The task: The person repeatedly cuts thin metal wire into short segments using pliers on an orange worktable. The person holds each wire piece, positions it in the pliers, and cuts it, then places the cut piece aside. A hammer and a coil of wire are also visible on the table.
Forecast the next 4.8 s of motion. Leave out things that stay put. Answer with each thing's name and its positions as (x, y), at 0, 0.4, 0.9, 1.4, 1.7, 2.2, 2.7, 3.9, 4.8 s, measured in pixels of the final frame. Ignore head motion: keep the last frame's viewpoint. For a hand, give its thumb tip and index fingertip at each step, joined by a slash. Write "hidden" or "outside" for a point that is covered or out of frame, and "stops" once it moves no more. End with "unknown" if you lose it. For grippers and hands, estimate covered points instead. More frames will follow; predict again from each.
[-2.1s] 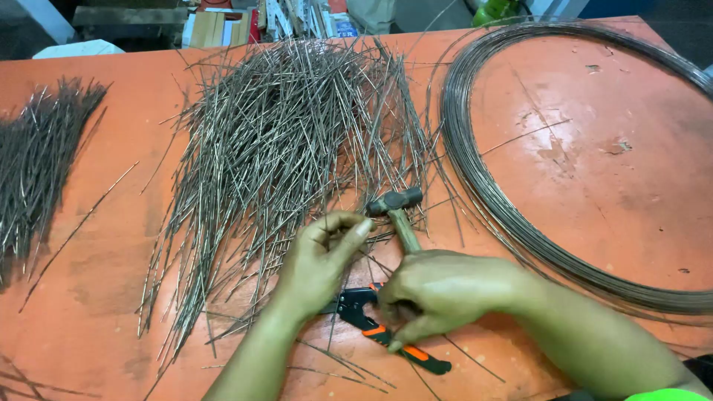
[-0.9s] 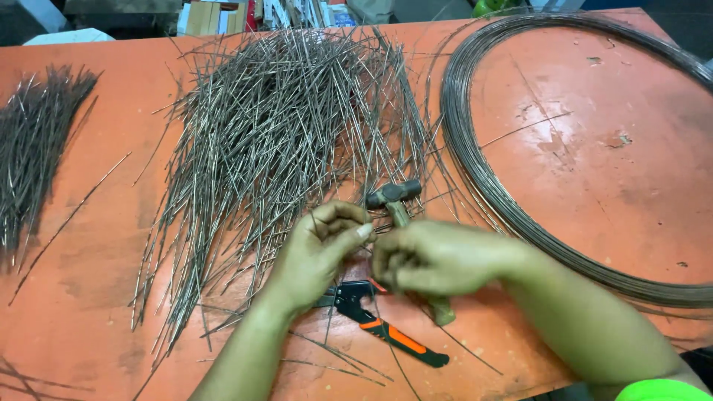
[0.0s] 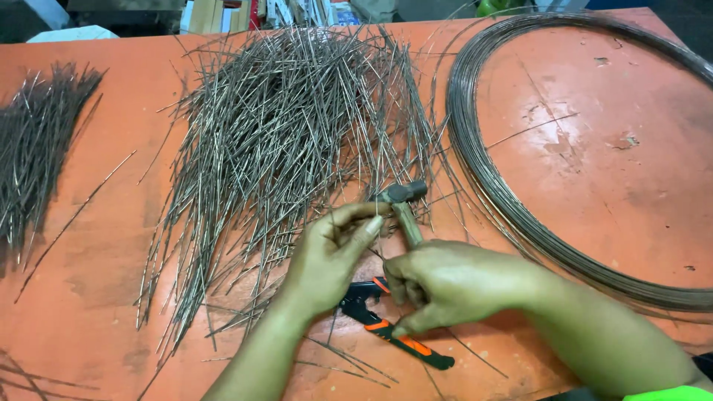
long thin metal wire: (381, 251) (409, 224) (369, 245) (407, 227) (399, 226) (392, 227) (397, 231) (409, 226) (399, 227)
short straight wire piece: hidden hidden hidden hidden hidden hidden (437, 261) hidden (388, 212)
left hand: (379, 225)/(388, 210) (417, 278)/(411, 275) (356, 209)/(363, 186) (425, 276)/(428, 277) (361, 207)/(366, 202) (408, 266)/(406, 264) (423, 309)/(417, 312) (418, 272)/(415, 281) (406, 257)/(409, 254)
right hand: (404, 331)/(405, 303) (428, 150)/(414, 132) (404, 338)/(404, 304) (410, 171)/(400, 145) (395, 266)/(403, 238) (418, 179)/(400, 187) (386, 202)/(382, 187) (397, 193)/(395, 188) (404, 167)/(385, 145)

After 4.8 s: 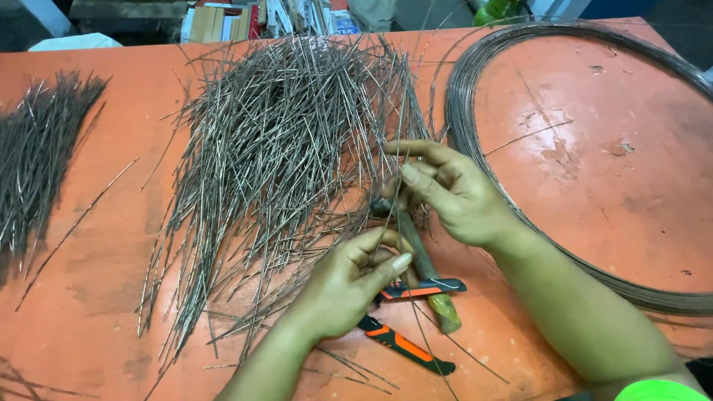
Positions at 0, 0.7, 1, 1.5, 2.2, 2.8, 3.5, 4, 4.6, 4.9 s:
long thin metal wire: (400, 232) (395, 240) (434, 209) (459, 200) (409, 228) (428, 223) (377, 224) (352, 246) (340, 254) (338, 270)
short straight wire piece: (390, 217) (383, 218) (390, 217) (386, 186) (379, 172) (404, 187) (365, 172) hidden hidden hidden
left hand: (408, 261)/(411, 259) (415, 250)/(415, 245) (416, 251)/(421, 231) (382, 213)/(384, 189) (394, 198)/(376, 168) (418, 223)/(416, 228) (381, 188)/(389, 159) (309, 164)/(327, 139) (294, 160)/(311, 140) (288, 155)/(304, 135)
right hand: (405, 172)/(386, 151) (392, 208)/(363, 172) (421, 181)/(390, 157) (449, 202)/(434, 198) (436, 259)/(444, 266) (410, 207)/(405, 202) (385, 256)/(382, 255) (370, 287)/(370, 290) (376, 300)/(383, 276) (389, 313)/(393, 290)

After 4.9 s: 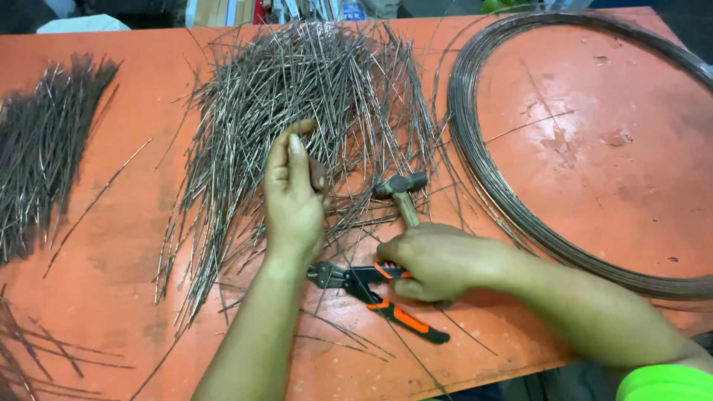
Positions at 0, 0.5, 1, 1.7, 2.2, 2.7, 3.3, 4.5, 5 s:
black and orange cutting pliers: (371, 288) (398, 273) (416, 216) (411, 199) (407, 214) (412, 187) (423, 150) (426, 229) (410, 221)
long thin metal wire: (340, 251) (334, 245) (336, 245) (334, 248) (335, 249) (334, 250) (333, 250) (358, 237) (352, 237)
left hand: (294, 143)/(310, 124) (276, 127)/(294, 101) (279, 133)/(298, 109) (275, 132)/(294, 107) (278, 133)/(297, 112) (283, 136)/(299, 117) (287, 138)/(303, 118) (320, 107)/(338, 87) (318, 106)/(337, 87)
right hand: (386, 292)/(391, 271) (409, 268)/(424, 268) (430, 235)/(445, 226) (428, 208)/(409, 212) (432, 255)/(401, 204) (411, 224)/(421, 206) (423, 192)/(461, 131) (430, 252)/(410, 228) (417, 241)/(396, 220)

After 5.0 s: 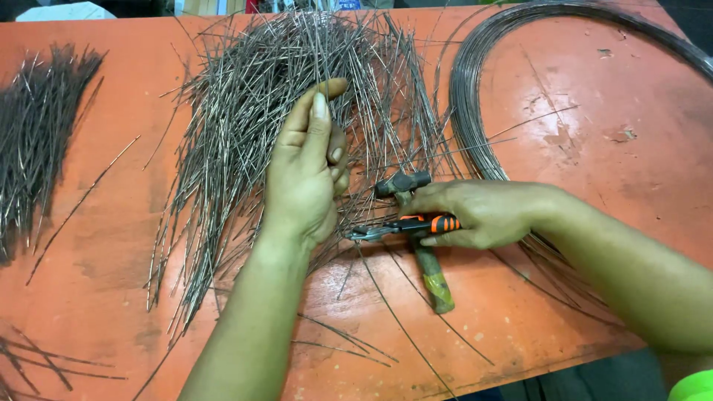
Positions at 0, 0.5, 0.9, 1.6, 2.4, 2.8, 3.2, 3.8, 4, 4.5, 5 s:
black and orange cutting pliers: (417, 225) (415, 227) (420, 227) (448, 173) (436, 174) (450, 169) (427, 232) (417, 227) (411, 227) (422, 208) (438, 162)
long thin metal wire: (356, 243) (358, 244) (367, 246) (410, 240) (393, 247) (383, 246) (352, 259) (361, 250) (360, 252) (375, 250) (390, 238)
short straight wire piece: (321, 78) (321, 82) (325, 81) (383, 230) hidden hidden hidden hidden hidden hidden (383, 238)
left hand: (320, 104)/(340, 84) (322, 106)/(340, 84) (327, 108)/(344, 84) (385, 217)/(399, 205) (388, 229)/(403, 228) (374, 220)/(388, 215) (298, 143)/(316, 137) (307, 119)/(325, 112) (304, 119)/(323, 112) (286, 131)/(298, 116) (383, 220)/(399, 211)
right hand: (423, 246)/(401, 223) (427, 250)/(400, 224) (433, 250)/(412, 226) (451, 199)/(432, 170) (437, 207)/(441, 199) (445, 200)/(456, 200) (441, 253)/(431, 241) (427, 249)/(420, 236) (423, 247)/(417, 234) (447, 233)/(428, 215) (443, 189)/(431, 173)

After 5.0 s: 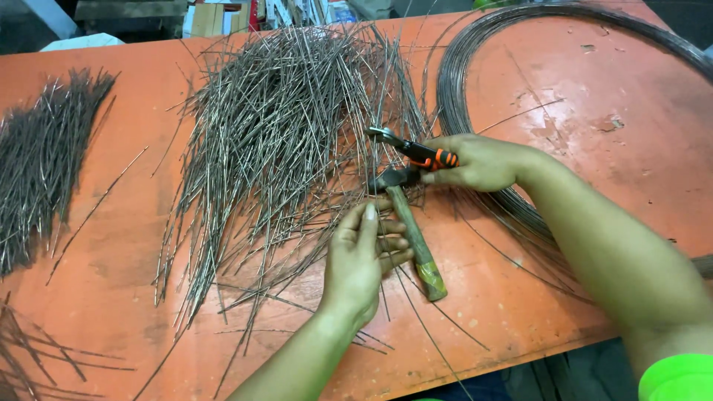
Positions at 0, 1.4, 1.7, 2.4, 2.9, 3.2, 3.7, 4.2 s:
black and orange cutting pliers: (422, 155) (410, 213) (416, 220) (413, 205) (427, 147) (422, 153) (423, 161) (410, 214)
long thin metal wire: (380, 228) (342, 241) (351, 239) (367, 239) (387, 229) (376, 229) (372, 233) (318, 249)
left hand: (371, 211)/(387, 202) (297, 140)/(314, 134) (300, 125)/(317, 120) (295, 129)/(310, 118) (375, 208)/(391, 203) (369, 207)/(387, 203) (367, 214)/(384, 212) (274, 168)/(292, 163)
right hand: (428, 180)/(417, 166) (422, 236)/(411, 222) (426, 239)/(415, 229) (425, 229)/(407, 211) (430, 181)/(428, 172) (426, 187)/(419, 174) (432, 189)/(438, 185) (419, 236)/(412, 222)

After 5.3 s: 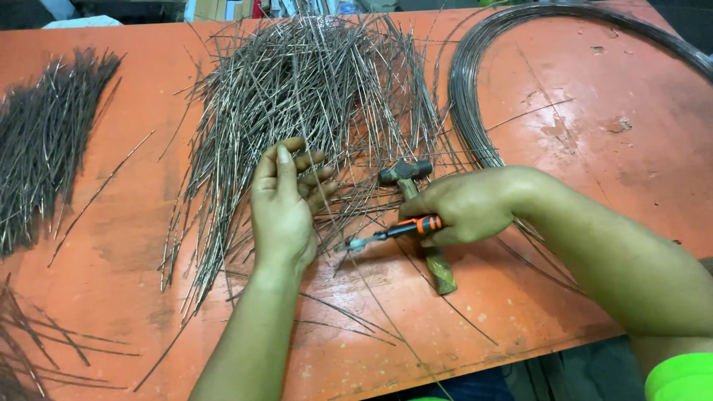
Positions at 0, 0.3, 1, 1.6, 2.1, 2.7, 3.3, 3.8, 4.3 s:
black and orange cutting pliers: (407, 227) (431, 150) (433, 154) (419, 188) (400, 233) (392, 234) (429, 133) (429, 143) (431, 161)
long thin metal wire: (342, 236) (401, 224) (383, 222) (345, 240) (324, 247) (331, 248) (391, 226) (373, 217) (354, 226)
left hand: (278, 151)/(296, 141) (351, 184)/(367, 175) (378, 202)/(396, 197) (311, 168)/(330, 166) (267, 152)/(286, 150) (269, 151)/(287, 146) (372, 192)/(391, 190) (370, 194)/(389, 194) (341, 177)/(361, 177)
right hand: (426, 247)/(417, 234) (440, 178)/(431, 166) (435, 185)/(432, 178) (424, 214)/(419, 200) (419, 251)/(419, 240) (412, 250)/(407, 240) (433, 161)/(427, 152) (429, 177)/(426, 170) (436, 190)/(442, 188)

